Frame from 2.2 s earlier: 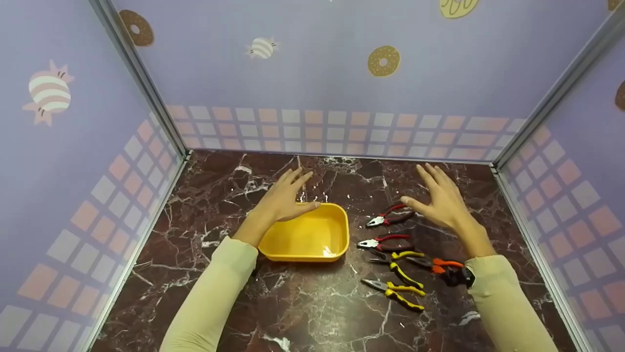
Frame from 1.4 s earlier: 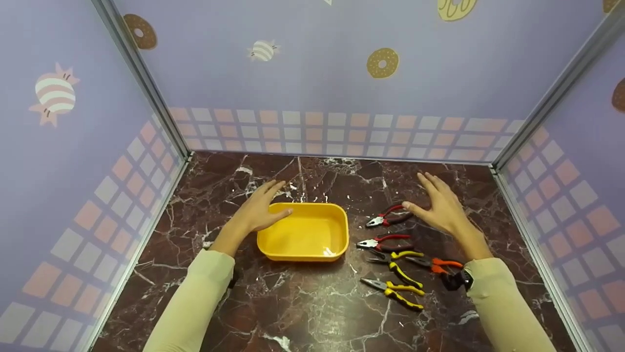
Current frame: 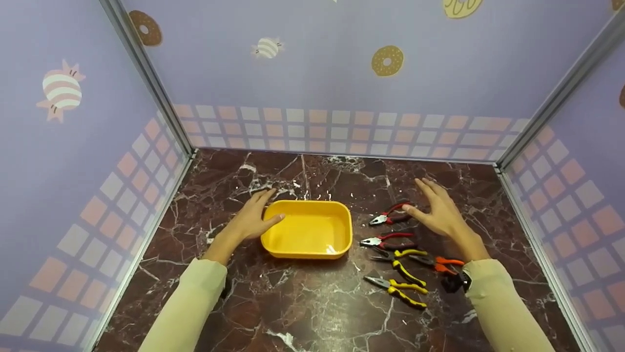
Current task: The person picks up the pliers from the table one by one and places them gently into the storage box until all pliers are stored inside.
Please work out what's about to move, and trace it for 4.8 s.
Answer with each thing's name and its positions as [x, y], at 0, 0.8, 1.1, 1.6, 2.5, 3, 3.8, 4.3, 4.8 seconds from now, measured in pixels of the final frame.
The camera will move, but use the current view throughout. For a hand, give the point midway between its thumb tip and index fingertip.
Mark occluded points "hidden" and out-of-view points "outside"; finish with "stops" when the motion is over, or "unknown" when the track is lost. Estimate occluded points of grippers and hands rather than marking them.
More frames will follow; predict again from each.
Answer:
left hand: [276, 198] [269, 203] [267, 209] stops
right hand: [406, 189] [402, 193] [401, 197] [397, 201] [394, 205] [394, 207] stops

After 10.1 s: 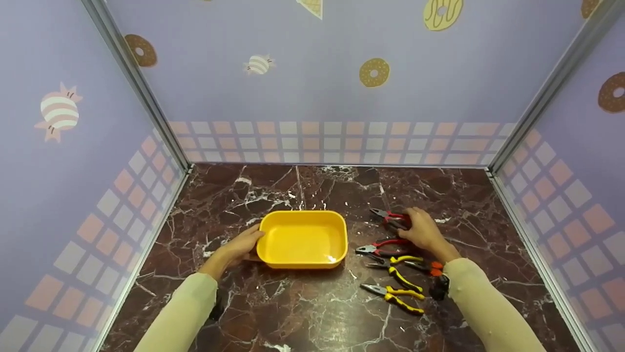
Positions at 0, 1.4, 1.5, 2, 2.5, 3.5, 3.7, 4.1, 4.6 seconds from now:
red and black combination pliers: [392, 218] [378, 209] [377, 209] [373, 209] [371, 208] [361, 210] [359, 212] [353, 213] [346, 213]
right hand: [396, 217] [380, 209] [379, 209] [377, 207] [374, 207] [363, 209] [360, 211] [355, 212] [349, 210]

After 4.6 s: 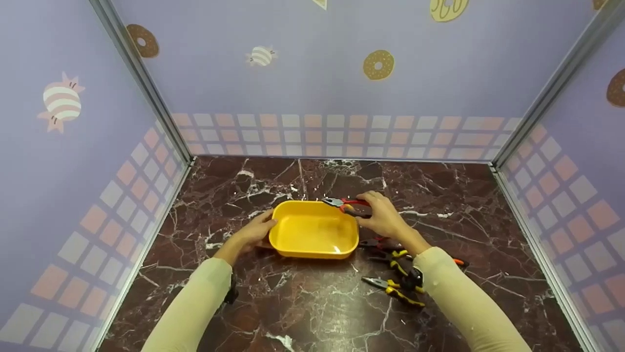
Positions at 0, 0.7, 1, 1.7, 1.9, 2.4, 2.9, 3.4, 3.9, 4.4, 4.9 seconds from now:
red and black combination pliers: [349, 206] [336, 207] [331, 209] [329, 213] [329, 214] [327, 215] [324, 217] [324, 219] [319, 222] [314, 223] [314, 226]
right hand: [352, 204] [339, 205] [334, 206] [333, 210] [332, 212] [330, 214] [328, 215] [327, 216] [323, 221] [318, 222] [318, 224]

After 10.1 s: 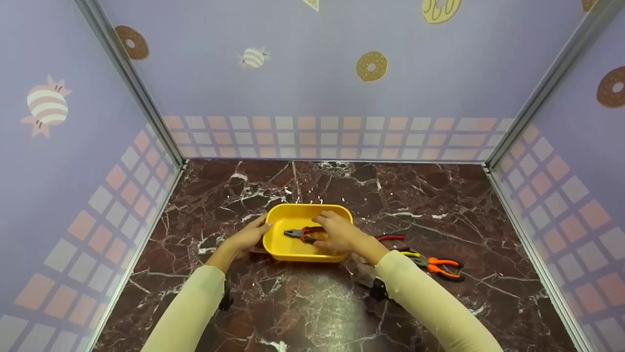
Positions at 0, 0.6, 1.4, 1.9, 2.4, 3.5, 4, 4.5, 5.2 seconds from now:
right hand: [310, 228] [313, 230] [321, 228] [326, 225] [331, 222] [349, 223] [357, 224] [362, 225] [368, 227]

